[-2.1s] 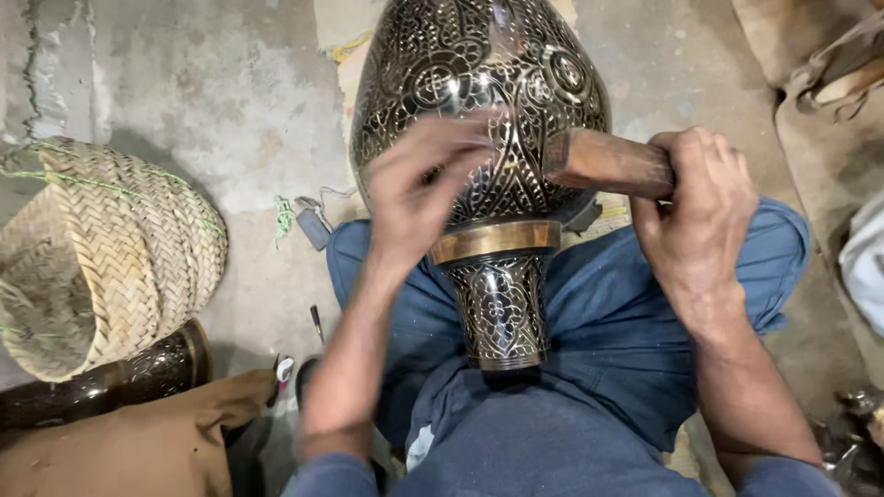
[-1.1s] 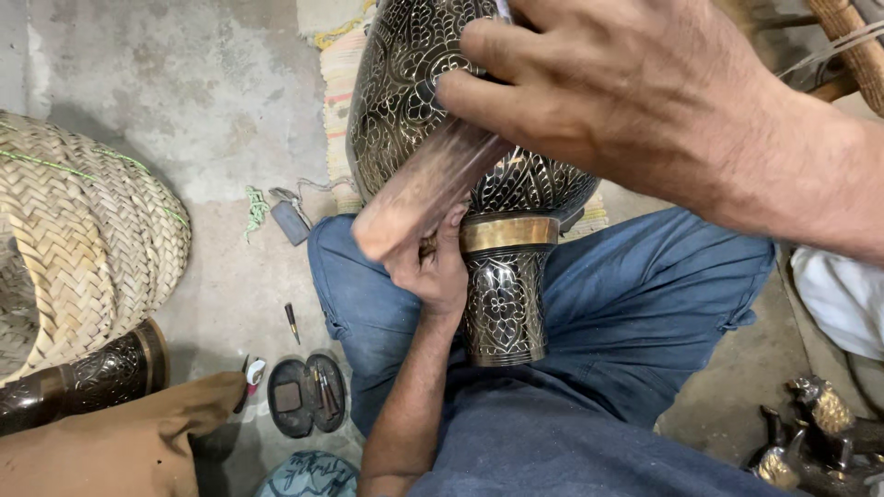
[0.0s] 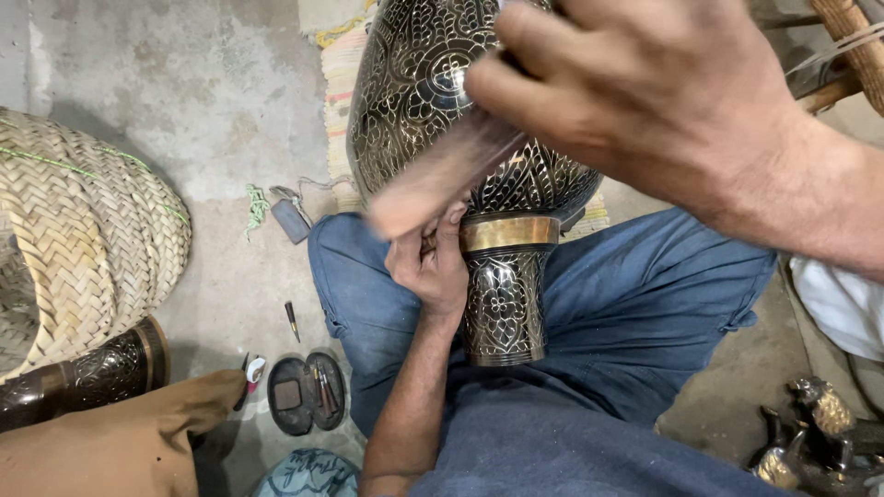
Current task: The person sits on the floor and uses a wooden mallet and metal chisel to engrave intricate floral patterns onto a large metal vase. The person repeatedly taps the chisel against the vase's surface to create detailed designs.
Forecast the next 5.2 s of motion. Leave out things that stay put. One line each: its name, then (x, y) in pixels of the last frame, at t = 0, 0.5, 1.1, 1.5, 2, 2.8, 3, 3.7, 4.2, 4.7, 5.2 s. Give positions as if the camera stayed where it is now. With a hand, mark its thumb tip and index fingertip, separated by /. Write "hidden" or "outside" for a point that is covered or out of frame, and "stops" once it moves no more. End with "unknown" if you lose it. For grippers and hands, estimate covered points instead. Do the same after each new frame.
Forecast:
wooden mallet stick: (546, 90) (589, 111) (623, 138) (620, 147) (630, 146) (652, 146) (609, 128) (664, 95) (661, 106) (610, 135) (617, 150)
small metal chisel: (430, 243) (429, 258) (474, 191) hidden hidden (480, 181) (450, 166) (468, 176) (471, 172) (463, 166) (456, 161)
left hand: (452, 203)/(439, 192) (449, 214)/(439, 202) (472, 201)/(473, 171) (466, 207)/(466, 178) (469, 205)/(465, 179) (463, 200)/(470, 169) (471, 189)/(471, 166) (463, 195)/(462, 165) (458, 196)/(458, 163) (460, 196)/(461, 169) (458, 189)/(458, 170)
right hand: (533, 87)/(536, 65) (574, 121)/(560, 114) (610, 133)/(620, 96) (628, 151)/(614, 117) (620, 143)/(619, 111) (624, 158)/(643, 122) (598, 135)/(610, 95) (611, 127)/(626, 95) (624, 131)/(628, 109) (625, 148)/(632, 104) (607, 156)/(626, 106)

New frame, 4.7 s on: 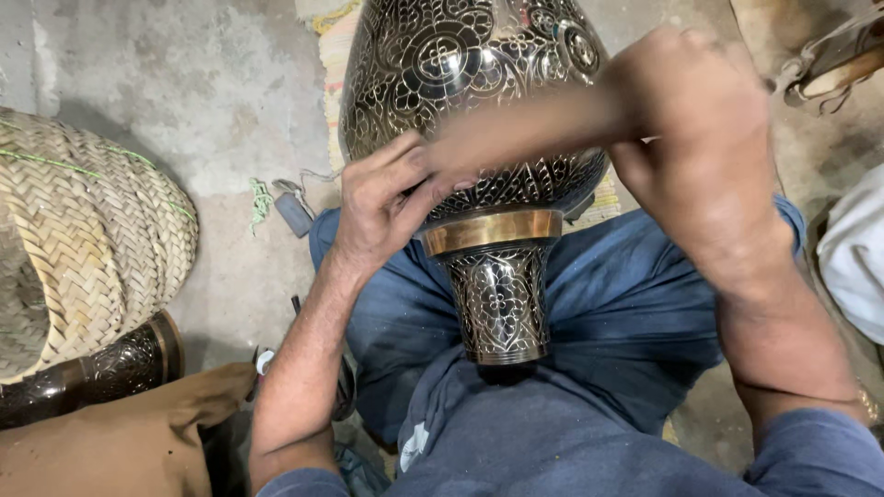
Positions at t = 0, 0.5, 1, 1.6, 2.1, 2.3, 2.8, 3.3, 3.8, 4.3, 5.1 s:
wooden mallet stick: (608, 115) (614, 131) (633, 52) (639, 60) (610, 88) (633, 55) (601, 61) (631, 11) (604, 84) (691, 32) (662, 36)
small metal chisel: (455, 153) (447, 148) (438, 142) (439, 139) (435, 124) (438, 122) (438, 122) (439, 116) (444, 122) (450, 128) (456, 113)
left hand: (453, 184)/(452, 157) (452, 177)/(451, 157) (448, 168)/(447, 130) (445, 165)/(449, 138) (439, 152)/(438, 116) (446, 153)/(443, 109) (445, 153)/(440, 115) (444, 151)/(444, 115) (441, 152)/(441, 111) (450, 154)/(456, 120) (456, 148)/(460, 103)
right hand: (624, 129)/(629, 81) (605, 138)/(622, 83) (601, 77)/(628, 53) (600, 99)/(623, 28) (605, 95)/(620, 58) (620, 64)/(632, 37) (593, 70)/(616, 27) (592, 70)/(609, 19) (627, 95)/(629, 54) (609, 71)/(647, 45) (626, 104)/(637, 65)

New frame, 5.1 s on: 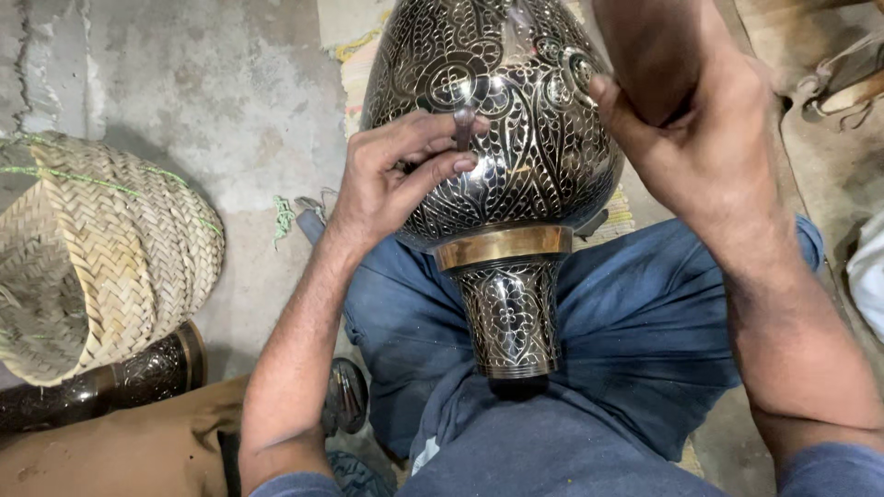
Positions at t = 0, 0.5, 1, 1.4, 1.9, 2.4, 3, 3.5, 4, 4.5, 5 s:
wooden mallet stick: (656, 55) (655, 56) (599, 86) (652, 58) (655, 56) (640, 60) (620, 89) (631, 32) (596, 68) (602, 87) (609, 99)
small metal chisel: (464, 130) (469, 121) (469, 119) (470, 119) (468, 118) (470, 119) (452, 113) (445, 111) (449, 129) (449, 135) (418, 193)
left hand: (464, 163)/(467, 121) (469, 162)/(474, 117) (471, 158)/(474, 126) (469, 155)/(474, 123) (466, 154)/(468, 119) (466, 155)/(474, 111) (455, 145)/(458, 112) (448, 148)/(453, 117) (451, 148)/(455, 113) (453, 147)/(456, 116) (438, 199)/(423, 175)
right hand: (625, 119)/(633, 83) (604, 97)/(643, 49) (614, 110)/(630, 77) (624, 123)/(630, 83) (599, 99)/(629, 45) (588, 99)/(618, 52) (627, 92)/(618, 55) (626, 71)/(622, 41) (613, 78)/(622, 56) (613, 101)/(621, 72) (599, 106)/(592, 76)

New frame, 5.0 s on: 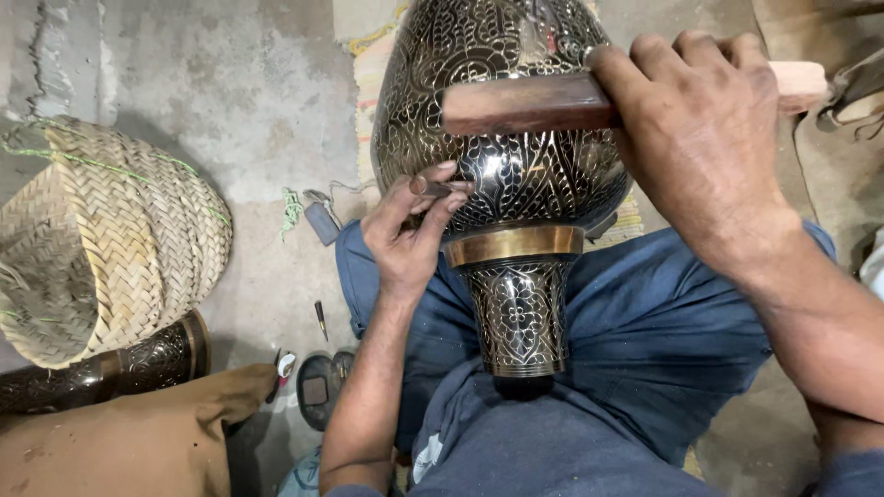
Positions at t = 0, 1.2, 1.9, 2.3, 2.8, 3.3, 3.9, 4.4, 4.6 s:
wooden mallet stick: (633, 98) (606, 110) (594, 92) (605, 107) (598, 119) (589, 123) (677, 50) (618, 80) (618, 106)
small metal chisel: (434, 188) (411, 166) (444, 162) hidden hidden hidden (449, 149) stops
left hand: (453, 195)/(439, 171) (435, 177)/(435, 170) (453, 182)/(453, 153) (454, 182)/(454, 153) (449, 184)/(455, 167) (450, 183)/(454, 168) (455, 168)/(458, 138) (456, 171)/(459, 142) (459, 172)/(462, 150)
right hand: (621, 104)/(616, 74) (605, 123)/(603, 79) (607, 97)/(610, 51) (601, 108)/(604, 76) (605, 123)/(607, 89) (589, 137)/(602, 92) (591, 74)/(622, 61) (621, 95)/(632, 52) (625, 110)/(629, 83)

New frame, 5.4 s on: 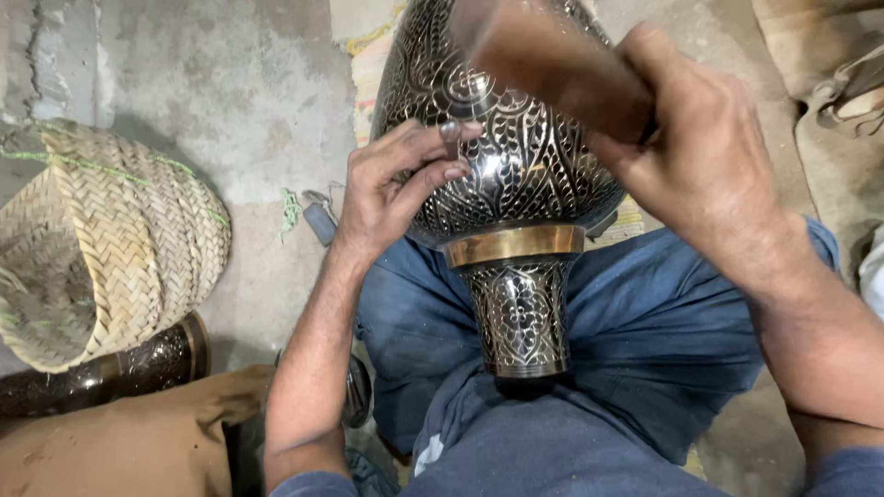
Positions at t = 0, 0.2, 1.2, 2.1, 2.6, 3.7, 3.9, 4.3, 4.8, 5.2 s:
wooden mallet stick: (608, 90) (609, 83) (604, 107) (644, 60) (623, 61) (616, 85) (617, 89) (619, 100) (638, 73) (660, 22)
small metal chisel: (452, 141) (454, 136) hidden (459, 140) (462, 136) (462, 145) (461, 145) (459, 134) (457, 120) (458, 122)
left hand: (458, 167)/(463, 140) (456, 165)/(459, 135) (458, 157)/(464, 126) (460, 172)/(464, 133) (462, 169)/(467, 131) (460, 159)/(467, 126) (463, 160)/(469, 122) (460, 162)/(466, 129) (457, 156)/(463, 120) (459, 156)/(464, 112)
right hand: (607, 124)/(626, 75) (610, 117)/(633, 78) (620, 116)/(630, 74) (622, 84)/(640, 42) (621, 78)/(644, 43) (621, 111)/(637, 58) (619, 109)/(637, 62) (625, 116)/(641, 79) (645, 73)/(647, 54) (614, 80)/(638, 31)

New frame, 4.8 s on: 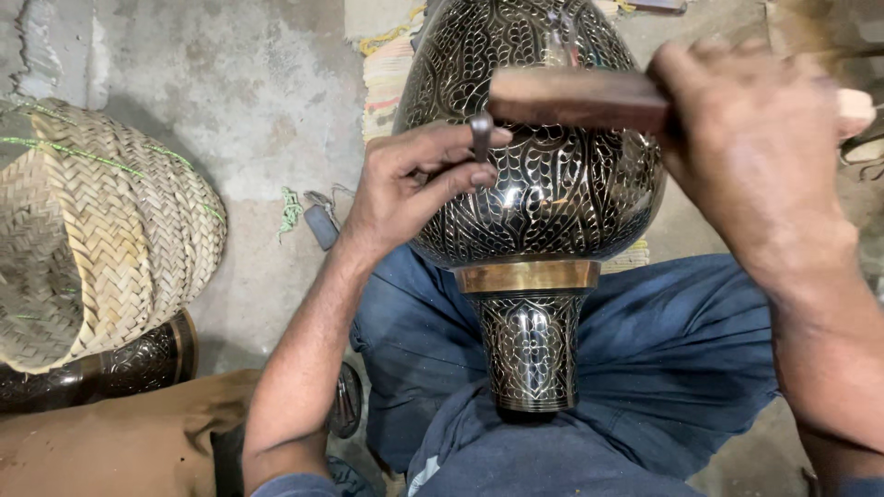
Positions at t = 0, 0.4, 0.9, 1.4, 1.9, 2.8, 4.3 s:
wooden mallet stick: (670, 105) (706, 61) (680, 71) (658, 90) (643, 110) (634, 16) (666, 56)
small metal chisel: (482, 138) (483, 140) (487, 137) (494, 133) (466, 117) (421, 90) hidden
left hand: (479, 175)/(488, 139) (480, 175)/(490, 131) (485, 176)/(493, 140) (489, 171)/(498, 136) (479, 162)/(487, 136) (446, 107)/(425, 75) (495, 131)/(502, 86)
right hand: (676, 105)/(683, 88) (650, 114)/(683, 69) (644, 127)/(672, 68) (653, 144)/(682, 87) (657, 137)/(673, 84) (625, 29)/outside (689, 70)/(682, 24)

